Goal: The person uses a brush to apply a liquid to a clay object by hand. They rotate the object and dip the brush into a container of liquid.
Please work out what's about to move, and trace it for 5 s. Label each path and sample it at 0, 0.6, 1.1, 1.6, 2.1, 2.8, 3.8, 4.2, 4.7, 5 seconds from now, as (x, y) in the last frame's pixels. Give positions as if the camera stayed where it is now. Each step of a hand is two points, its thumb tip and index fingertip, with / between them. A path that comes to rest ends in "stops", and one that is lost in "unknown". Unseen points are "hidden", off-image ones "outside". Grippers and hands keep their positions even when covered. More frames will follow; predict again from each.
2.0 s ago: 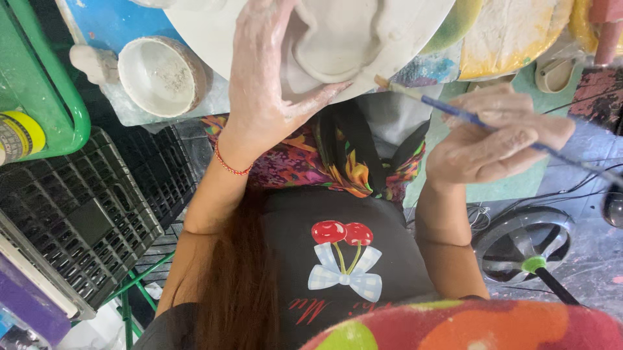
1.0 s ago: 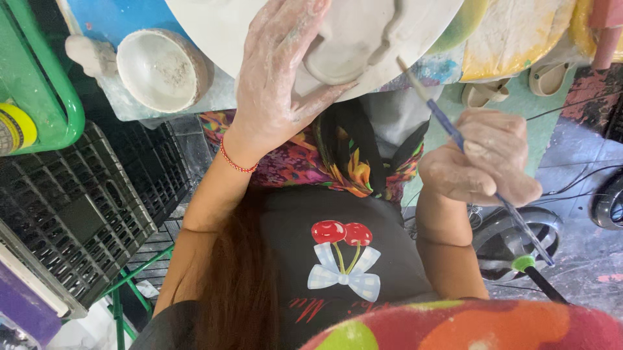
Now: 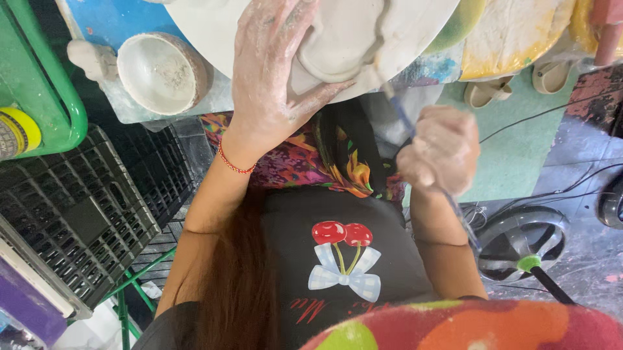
gray flower-shaped clay dish: (343, 34) (344, 37) (351, 38) (345, 31) (342, 29) (337, 29) (337, 29) (328, 21) stops
blue-handled paintbrush: (426, 156) (450, 141) (438, 143) (463, 145) (408, 157) (484, 85) (508, 67) (400, 108) (381, 97) (386, 107)
left hand: (328, 90)/(306, 11) (329, 92)/(319, 19) (332, 91)/(324, 22) (335, 85)/outside (341, 81)/outside (333, 82)/outside (332, 82)/outside (330, 60)/outside (327, 51)/outside (327, 52)/outside
right hand: (427, 175)/(431, 141) (447, 155)/(455, 127) (415, 158)/(440, 134) (488, 170)/(487, 148) (403, 167)/(416, 154) (495, 101)/(543, 95) (531, 86)/(569, 60) (409, 157)/(404, 138) (388, 139)/(388, 116) (393, 146)/(396, 125)

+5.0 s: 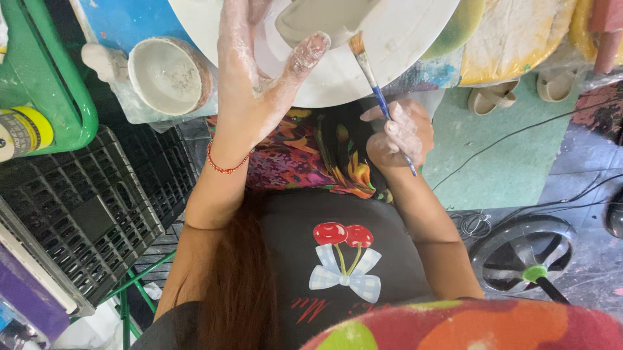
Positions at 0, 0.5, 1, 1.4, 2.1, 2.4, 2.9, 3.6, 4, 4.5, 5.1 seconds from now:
gray flower-shaped clay dish: (324, 17) (333, 23) (333, 24) (336, 24) (333, 24) (334, 25) (332, 24) (330, 27) (336, 26) (337, 26) (341, 32)
blue-handled paintbrush: (384, 105) (455, 90) (508, 78) (492, 90) (434, 132) (447, 134) (402, 163) (405, 151) (426, 158) (453, 121) (509, 138)
left hand: (326, 50)/outside (332, 65)/outside (329, 68)/outside (329, 71)/outside (329, 75)/outside (332, 76)/outside (332, 74)/outside (332, 74)/outside (341, 74)/outside (342, 78)/outside (338, 88)/outside
right hand: (390, 143)/(393, 123) (474, 96)/(533, 107) (513, 84)/(569, 87) (533, 94)/(570, 85) (443, 150)/(449, 140) (465, 173)/(463, 133) (408, 191)/(402, 154) (413, 185)/(411, 148) (445, 197)/(437, 155) (502, 144)/(478, 121) (542, 161)/(524, 128)

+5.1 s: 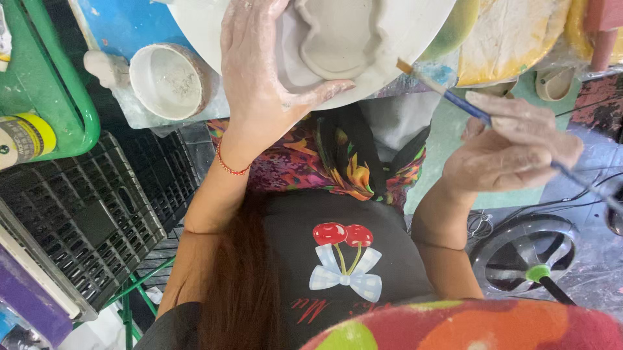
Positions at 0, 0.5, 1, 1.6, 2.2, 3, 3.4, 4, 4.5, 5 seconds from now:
gray flower-shaped clay dish: (340, 32) (341, 34) (352, 33) (340, 39) (331, 25) (305, 35) (300, 37) (297, 39) (288, 26) (305, 32)
blue-handled paintbrush: (508, 134) (487, 129) (499, 126) (502, 121) (540, 113) outside hidden hidden (545, 79) (493, 85)
left hand: (337, 88)/outside (320, 86)/outside (340, 101)/outside (349, 104)/outside (348, 83)/outside (341, 83)/outside (336, 85)/outside (335, 85)/outside (318, 99)/outside (324, 111)/outside
right hand: (541, 157)/(523, 125) (513, 136)/(490, 120) (528, 135)/(504, 117) (537, 132)/(510, 115) (519, 98)/(590, 157) unknown

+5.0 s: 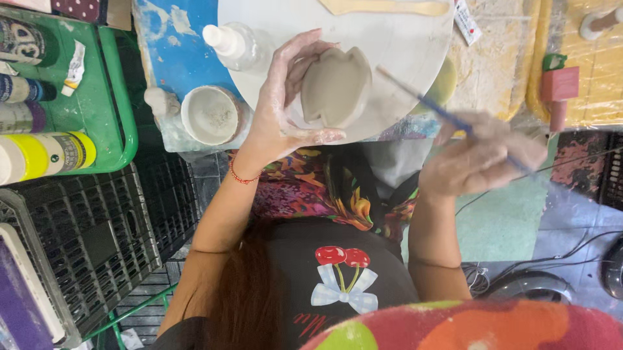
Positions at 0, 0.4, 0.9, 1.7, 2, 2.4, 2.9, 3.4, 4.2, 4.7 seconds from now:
gray flower-shaped clay dish: (336, 87) (333, 89) (335, 99) (337, 108) (333, 104) (338, 109) (336, 107) (335, 116) (342, 114) (344, 109)
blue-handled paintbrush: (472, 132) (452, 152) (465, 159) (480, 167) (410, 222) (481, 179) (421, 222) (454, 169) (460, 180) (437, 197)
left hand: (345, 144)/(312, 41) (341, 148)/(317, 48) (335, 154)/(324, 56) (335, 158)/(328, 65) (333, 158)/(323, 62) (332, 164)/(327, 64) (331, 163)/(325, 63) (328, 167)/(330, 76) (337, 169)/(340, 77) (348, 157)/(342, 74)
right hand: (492, 157)/(491, 143) (471, 152)/(493, 155) (498, 171)/(502, 155) (486, 167)/(487, 154) (409, 240)/(419, 208) (506, 199)/(502, 180) (413, 234)/(426, 218) (469, 194)/(489, 178) (478, 199)/(477, 175) (445, 207)/(459, 196)

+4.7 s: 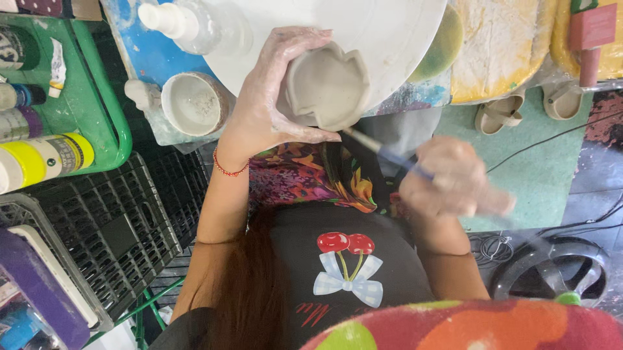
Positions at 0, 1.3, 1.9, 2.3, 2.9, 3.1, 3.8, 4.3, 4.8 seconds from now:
gray flower-shaped clay dish: (327, 87) (330, 72) (329, 74) (329, 75) (330, 75) (327, 76) (317, 91) (314, 92) (302, 78)
blue-handled paintbrush: (438, 181) (394, 128) (449, 150) (457, 148) (468, 149) (490, 147) (496, 132) (484, 138) (465, 124)
left hand: (338, 140)/(319, 45) (346, 115)/(288, 23) (346, 116)/(323, 46) (341, 117)/(314, 50) (337, 118)/(317, 55) (336, 122)/(312, 59) (321, 140)/(305, 78) (318, 151)/(295, 86) (300, 124)/(279, 108)
right hand: (446, 192)/(464, 178) (384, 120)/(397, 118) (472, 158)/(485, 151) (488, 157)/(497, 145) (483, 150)/(514, 147) (490, 120)/(531, 152) (503, 124)/(559, 144) (520, 146)/(557, 118) (488, 121)/(547, 96)

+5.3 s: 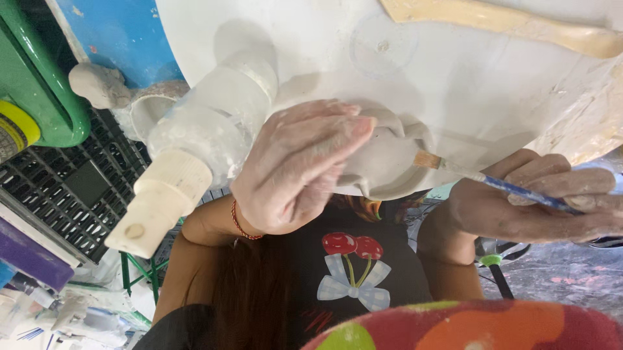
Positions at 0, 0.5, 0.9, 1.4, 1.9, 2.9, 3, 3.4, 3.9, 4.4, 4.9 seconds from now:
blue-handled paintbrush: (526, 193) (525, 190) (523, 191) (523, 186) (506, 211) (459, 220) (443, 224) (461, 220) (467, 217) (451, 227) (503, 249)
left hand: (345, 163)/(355, 138) (338, 160)/(333, 148) (333, 188)/(340, 152) (334, 212)/(333, 189) (327, 166)/(312, 156) (337, 157)/(306, 152) (338, 154)/(311, 150) (322, 153)/(317, 140) (327, 149)/(316, 141) (332, 142)/(304, 138) (318, 133)/(312, 118)
right hand: (544, 199)/(607, 216) (552, 215)/(611, 208) (540, 194)/(601, 217) (544, 193)/(605, 213) (547, 244)/(569, 219) (494, 280)/(527, 251) (481, 274)/(541, 268) (471, 277)/(548, 291) (498, 258)/(572, 274) (472, 260)/(547, 294) (549, 301)/(595, 278)

